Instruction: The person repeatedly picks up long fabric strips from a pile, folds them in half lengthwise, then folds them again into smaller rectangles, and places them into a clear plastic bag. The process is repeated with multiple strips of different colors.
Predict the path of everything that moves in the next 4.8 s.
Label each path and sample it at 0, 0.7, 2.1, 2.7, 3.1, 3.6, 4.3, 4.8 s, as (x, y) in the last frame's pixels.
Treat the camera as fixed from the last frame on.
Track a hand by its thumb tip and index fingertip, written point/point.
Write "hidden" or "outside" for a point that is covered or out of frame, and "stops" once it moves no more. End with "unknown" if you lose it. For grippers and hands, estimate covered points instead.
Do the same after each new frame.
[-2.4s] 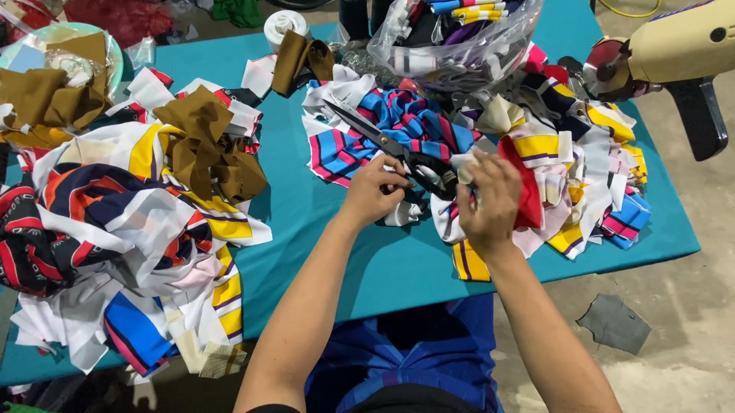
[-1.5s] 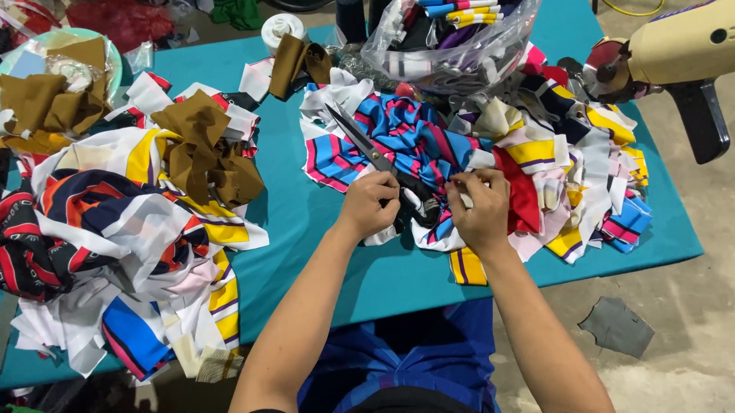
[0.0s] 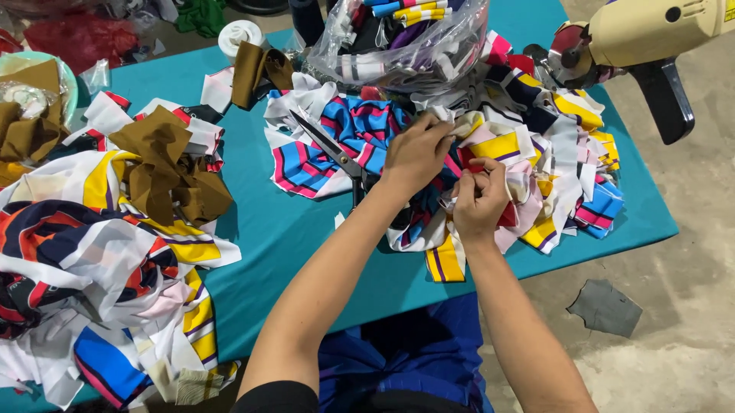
yellow and white striped fabric strip: (462, 124) (334, 222) (334, 260) (311, 268) (299, 278) (335, 250) (328, 244) (307, 286)
left hand: (451, 138)/(454, 129) (314, 204)/(319, 225) (310, 250)/(303, 263) (305, 247)/(303, 264) (309, 289)/(305, 278) (261, 272)/(250, 266) (238, 242)/(234, 251) (359, 299)/(388, 306)
right hand: (467, 171)/(468, 162) (456, 173)/(457, 170) (358, 223)/(354, 225) (350, 260)/(312, 246) (336, 269)/(312, 250) (446, 229)/(424, 208) (410, 242)/(393, 224) (391, 261)/(371, 230)

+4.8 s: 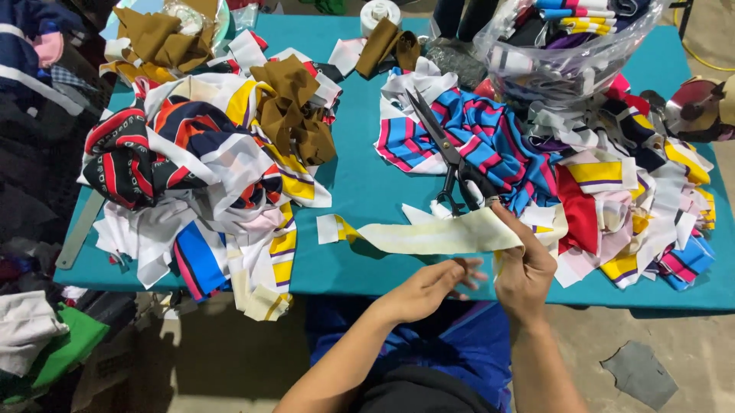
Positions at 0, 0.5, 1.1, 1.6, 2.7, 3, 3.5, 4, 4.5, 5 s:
yellow and white striped fabric strip: (425, 236) (442, 261) (461, 272) (457, 240) (424, 276) (419, 276) (413, 272) (407, 249) (398, 240) (390, 232)
left hand: (462, 265)/(481, 282) (469, 273)/(448, 230) (473, 324)/(489, 303) (482, 293)/(505, 234) (433, 291)/(423, 263) (422, 268)/(424, 254) (425, 287)/(432, 278) (355, 226)/(375, 237) (324, 195)/(336, 201) (294, 191)/(299, 194)
right hand: (517, 234)/(499, 203) (496, 256)/(490, 272) (493, 189)/(507, 155) (467, 279)/(466, 248) (448, 288)/(431, 260) (430, 299)/(426, 250) (422, 287)/(415, 286) (462, 267)/(464, 265) (461, 267)/(457, 254) (480, 260)/(477, 252)

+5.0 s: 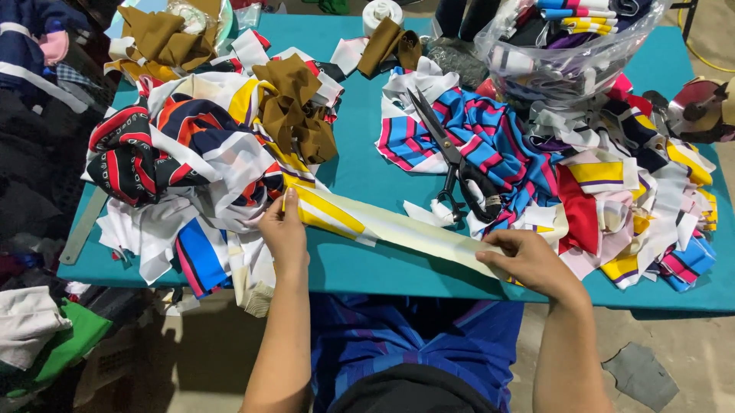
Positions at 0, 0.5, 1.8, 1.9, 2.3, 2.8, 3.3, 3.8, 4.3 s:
yellow and white striped fabric strip: (390, 229) (399, 227) (395, 219) (395, 219) (401, 219) (438, 232) (433, 230) (416, 237) (423, 241)
left hand: (295, 188)/(300, 191) (361, 230)/(358, 221) (470, 231)/(466, 230) (473, 237)/(468, 232) (461, 228)/(461, 220) (418, 237)/(419, 225) (386, 233)/(373, 233) (352, 229)/(353, 234) (373, 227)/(370, 231)
right hand: (480, 257)/(477, 250) (491, 250)/(492, 233) (471, 222)/(466, 225) (475, 222)/(468, 226) (480, 218)/(476, 220) (492, 224)/(486, 227) (503, 223)/(498, 226) (502, 225)/(503, 227) (502, 230)/(501, 232)

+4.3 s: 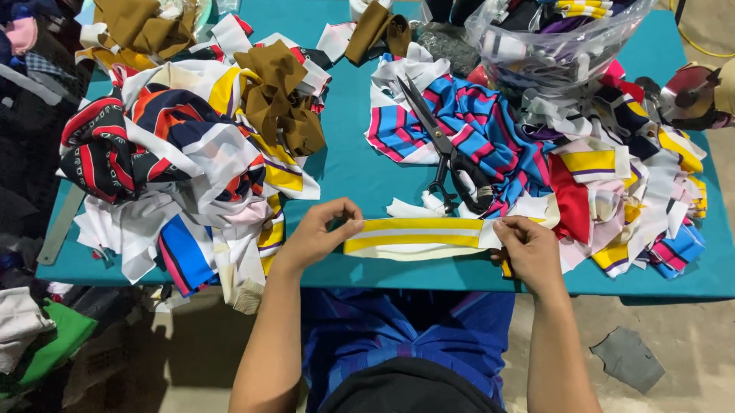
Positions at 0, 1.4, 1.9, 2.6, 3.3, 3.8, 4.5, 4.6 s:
yellow and white striped fabric strip: (416, 235) (445, 240) (389, 245) (412, 245) (412, 242) (420, 241) (421, 251) (427, 253)
left hand: (364, 223)/(361, 227) (383, 252)/(389, 249) (380, 247)/(383, 233) (388, 248)/(370, 248) (392, 241)/(373, 246) (384, 242)/(379, 246) (414, 248)/(405, 253) (394, 238)/(388, 246)
right hand: (495, 223)/(494, 224) (525, 215)/(523, 211) (396, 234)/(394, 229) (422, 265)/(422, 228) (443, 235)/(451, 223) (456, 236)/(459, 226) (442, 266)/(442, 253) (451, 267)/(450, 254)

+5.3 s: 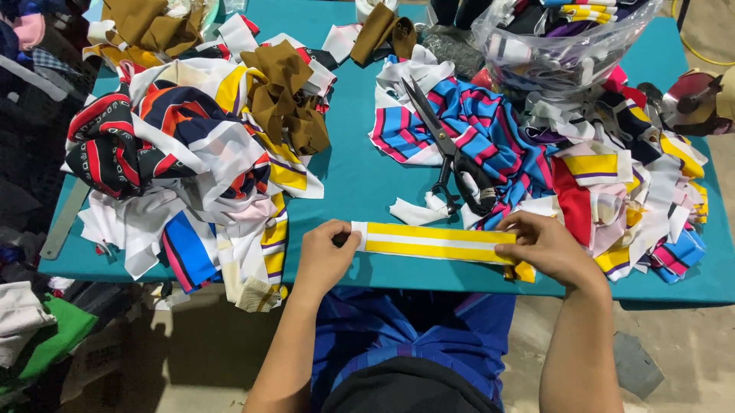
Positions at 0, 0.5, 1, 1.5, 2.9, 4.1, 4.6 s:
yellow and white striped fabric strip: (434, 242) (416, 237) (374, 236) (397, 238) (413, 245) (426, 244) (415, 244)
left hand: (356, 229)/(356, 242) (362, 234)/(361, 232) (366, 230)/(364, 238) (361, 233)/(359, 243) (399, 242)/(403, 236) (406, 257)/(407, 262) (405, 255)/(412, 233)
right hand: (497, 251)/(497, 231) (458, 228)/(464, 193) (383, 233)/(375, 206) (439, 232)/(446, 234) (418, 240)/(413, 240) (434, 240)/(439, 237) (416, 253)/(412, 249)

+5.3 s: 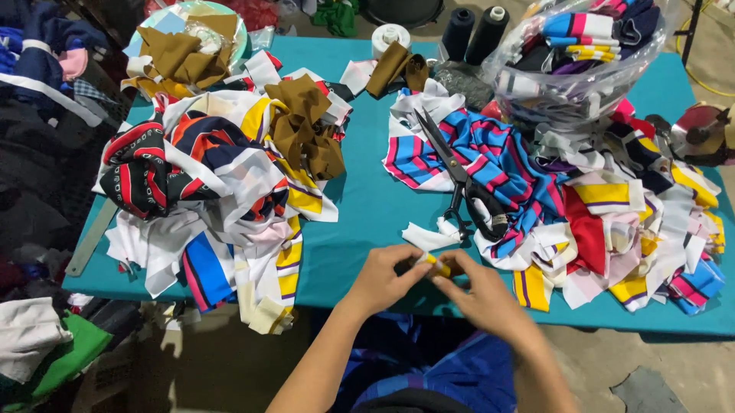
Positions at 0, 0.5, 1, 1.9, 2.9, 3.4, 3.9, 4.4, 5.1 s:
yellow and white striped fabric strip: (435, 264) (427, 258) (465, 245) (585, 27) hidden hidden hidden hidden hidden
clear plastic bag of folded fabric: (574, 64) (574, 64) (574, 64) (583, 61) (580, 77) stops
yellow, white and purple fabric strip: (547, 252) (547, 252) (547, 252) (547, 252) (547, 252) (547, 252) (547, 252) (553, 259) (433, 214)
left hand: (430, 266)/(426, 267) (425, 256)/(423, 252) (456, 238)/(455, 237) outside (563, 5)/outside (517, 212)/(516, 200) (563, 327)/(560, 323) (550, 256)/(553, 235) (331, 205)/(338, 217)
right hand: (435, 281)/(434, 267) (484, 278)/(499, 257) (493, 232)/(489, 207) (574, 39)/(570, 31) (583, 64)/(576, 60) (605, 186)/(605, 138) (597, 250)/(618, 239) (597, 269)/(565, 236) (515, 256)/(545, 234)

